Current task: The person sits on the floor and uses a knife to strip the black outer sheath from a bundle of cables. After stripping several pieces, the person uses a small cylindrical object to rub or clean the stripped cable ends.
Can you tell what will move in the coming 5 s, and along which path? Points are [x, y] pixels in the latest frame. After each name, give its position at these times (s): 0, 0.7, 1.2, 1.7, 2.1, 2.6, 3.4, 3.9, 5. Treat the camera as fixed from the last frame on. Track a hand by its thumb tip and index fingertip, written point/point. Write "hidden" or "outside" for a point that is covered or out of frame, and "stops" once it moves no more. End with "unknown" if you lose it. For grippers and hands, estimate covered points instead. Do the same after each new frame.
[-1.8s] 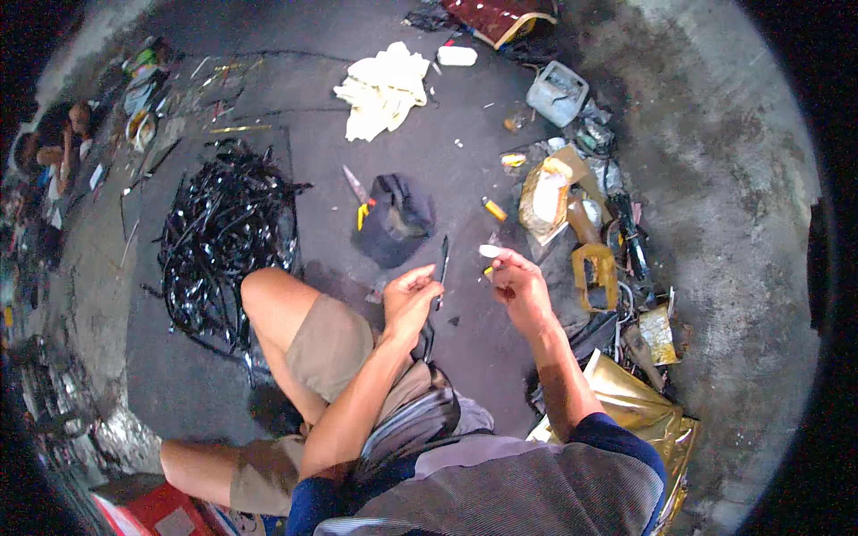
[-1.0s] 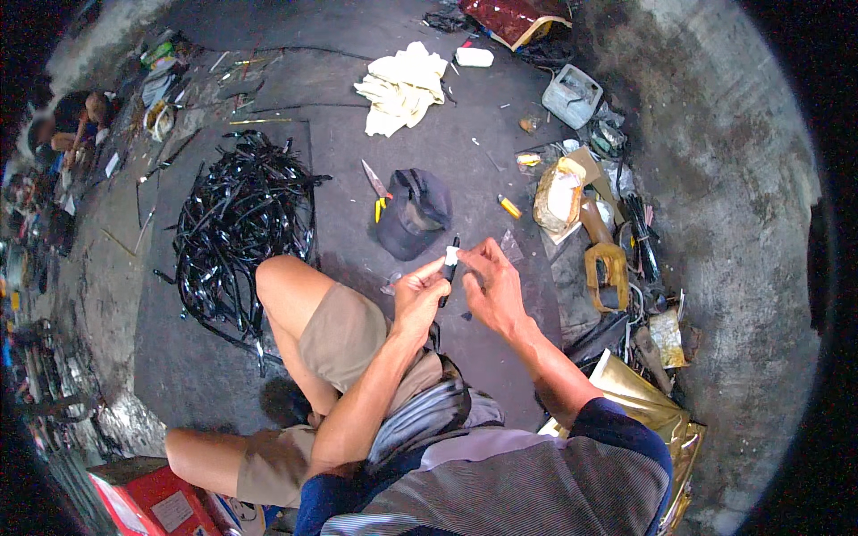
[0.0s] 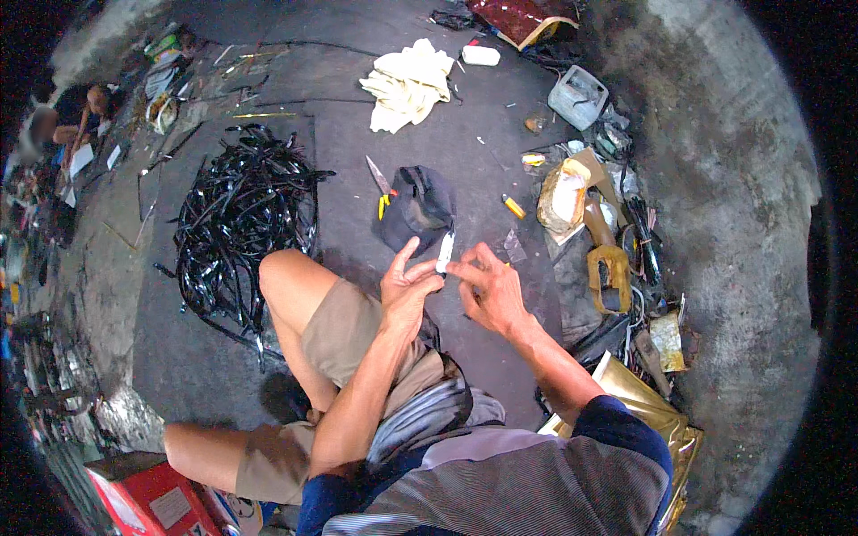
black plastic strip: [444, 259] [454, 255] [442, 293] [429, 287] [441, 282] [444, 270] [447, 267] [441, 275] [430, 277]
left hand: [441, 278]/[418, 241] [446, 278]/[424, 243] [441, 279]/[441, 264] [433, 280]/[428, 258] [444, 286]/[440, 258] [446, 294]/[446, 254] [442, 302]/[448, 249] [442, 292]/[451, 258] [423, 267]/[426, 269]
right hand: [467, 282]/[452, 266] [455, 261]/[470, 236] [566, 204]/[566, 194] [566, 215]/[557, 209] [575, 213]/[568, 206] [477, 278]/[459, 257] [479, 270]/[460, 253] [475, 284]/[456, 268] [572, 207]/[572, 204]

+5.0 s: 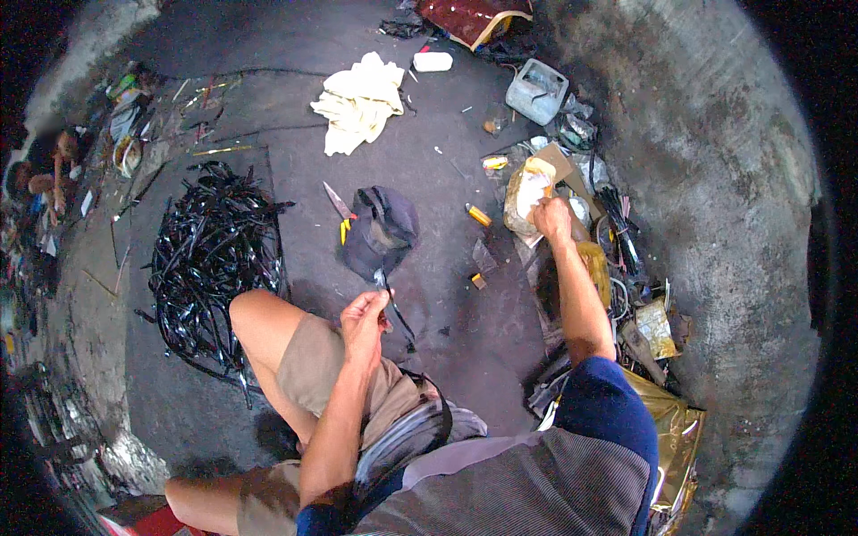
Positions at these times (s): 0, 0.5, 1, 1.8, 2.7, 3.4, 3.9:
black plastic strip: [393, 303] [370, 282] [388, 286] [392, 300] [396, 300] [389, 296] [390, 290]
left hand: [385, 294]/[388, 295] [362, 280]/[363, 260] [396, 298]/[387, 270] [397, 316]/[397, 277] [396, 327]/[398, 281] [393, 313]/[394, 285] [397, 312]/[389, 280]
right hand: [538, 208]/[538, 204] [526, 214]/[527, 214] [547, 220]/[547, 211] [423, 299]/[406, 280] [420, 293]/[399, 276] [416, 306]/[398, 292] [408, 298]/[394, 289]

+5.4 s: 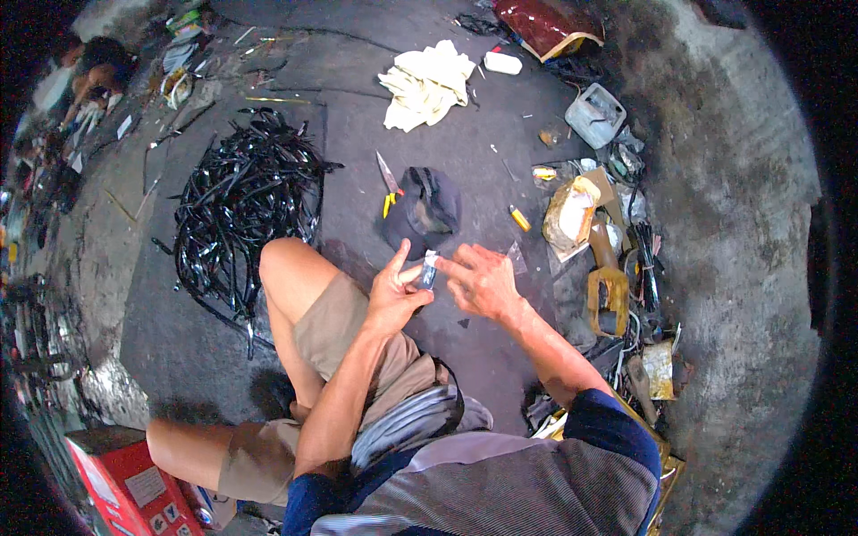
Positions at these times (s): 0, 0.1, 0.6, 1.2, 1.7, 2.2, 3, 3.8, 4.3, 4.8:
black plastic strip: [428, 271] [429, 270] [436, 250] [437, 278] [420, 289] [398, 275] [429, 271] stops
left hand: [432, 295]/[406, 239] [432, 298]/[407, 240] [431, 308]/[405, 224] [430, 319]/[422, 232] [423, 287]/[411, 279] [408, 274]/[405, 273] [428, 293]/[428, 260] [421, 297]/[432, 258] [421, 297]/[426, 269] [422, 305]/[434, 265]
right hand: [451, 288]/[436, 270] [450, 289]/[436, 272] [454, 279]/[443, 256] [481, 249]/[475, 227] [573, 218]/[571, 212] [569, 211]/[570, 213] [458, 281]/[439, 266] [453, 280]/[438, 262] [464, 268]/[452, 246] [455, 278]/[441, 258]

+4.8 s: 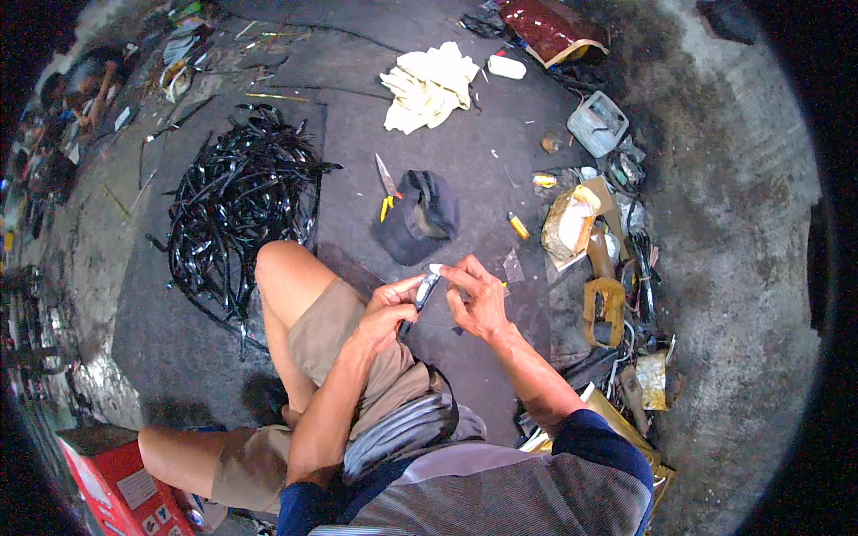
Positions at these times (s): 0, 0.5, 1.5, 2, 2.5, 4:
black plastic strip: [424, 289] [424, 293] [409, 288] [421, 292] [465, 282] [452, 281]
left hand: [417, 318]/[430, 277] [420, 315]/[433, 281] [404, 321]/[428, 266] [428, 307]/[420, 256] [436, 306]/[437, 283] [412, 312]/[406, 303]
right hand: [451, 292]/[438, 272] [444, 307]/[432, 291] [457, 290]/[446, 261] [490, 291]/[486, 291] [477, 351]/[484, 344] [469, 273]/[495, 276]

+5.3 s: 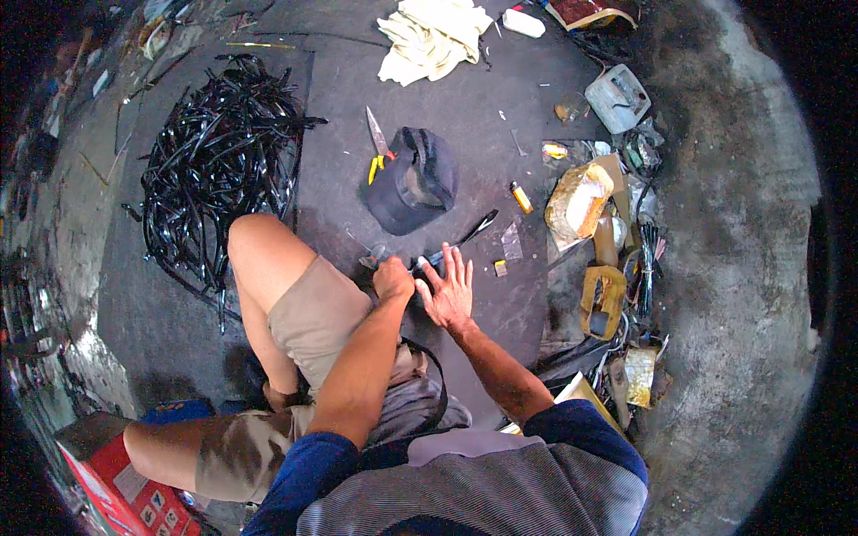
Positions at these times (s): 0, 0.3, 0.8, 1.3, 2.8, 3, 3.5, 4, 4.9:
black plastic strip: [453, 247] [453, 249] [456, 253] [467, 254] [441, 226] [298, 202] [64, 431] hidden [77, 479]
left hand: [403, 272]/[400, 269] [406, 276]/[398, 269] [401, 275]/[396, 268] [401, 272]/[396, 267] [429, 241]/[422, 228] [315, 246]/[306, 231] [74, 451]/[69, 440] unknown
right hand: [417, 284]/[425, 263] [423, 284]/[428, 261] [460, 268]/[473, 240] [493, 258]/[512, 233] [484, 204]/[495, 182] [362, 173]/[352, 173] [46, 424]/[39, 404] unknown

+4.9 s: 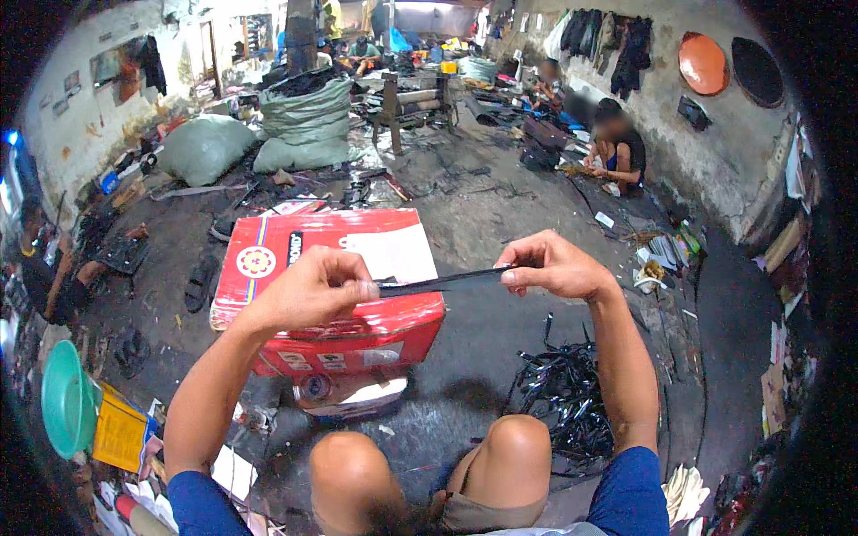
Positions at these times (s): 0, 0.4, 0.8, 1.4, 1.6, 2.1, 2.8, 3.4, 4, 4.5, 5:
black plastic strip: [440, 283] [515, 332] [575, 372] [587, 377] [608, 388] [638, 501] outside stops
left hand: [377, 296]/[373, 296] [538, 348]/[537, 347] [594, 363]/[587, 362] [589, 377]/[592, 376] [611, 388]/[617, 382] [617, 508]/[631, 503] outside outside outside outside outside
right hand: [504, 283]/[503, 282] [620, 319]/[628, 290] outside outside outside outside outside outside outside outside outside

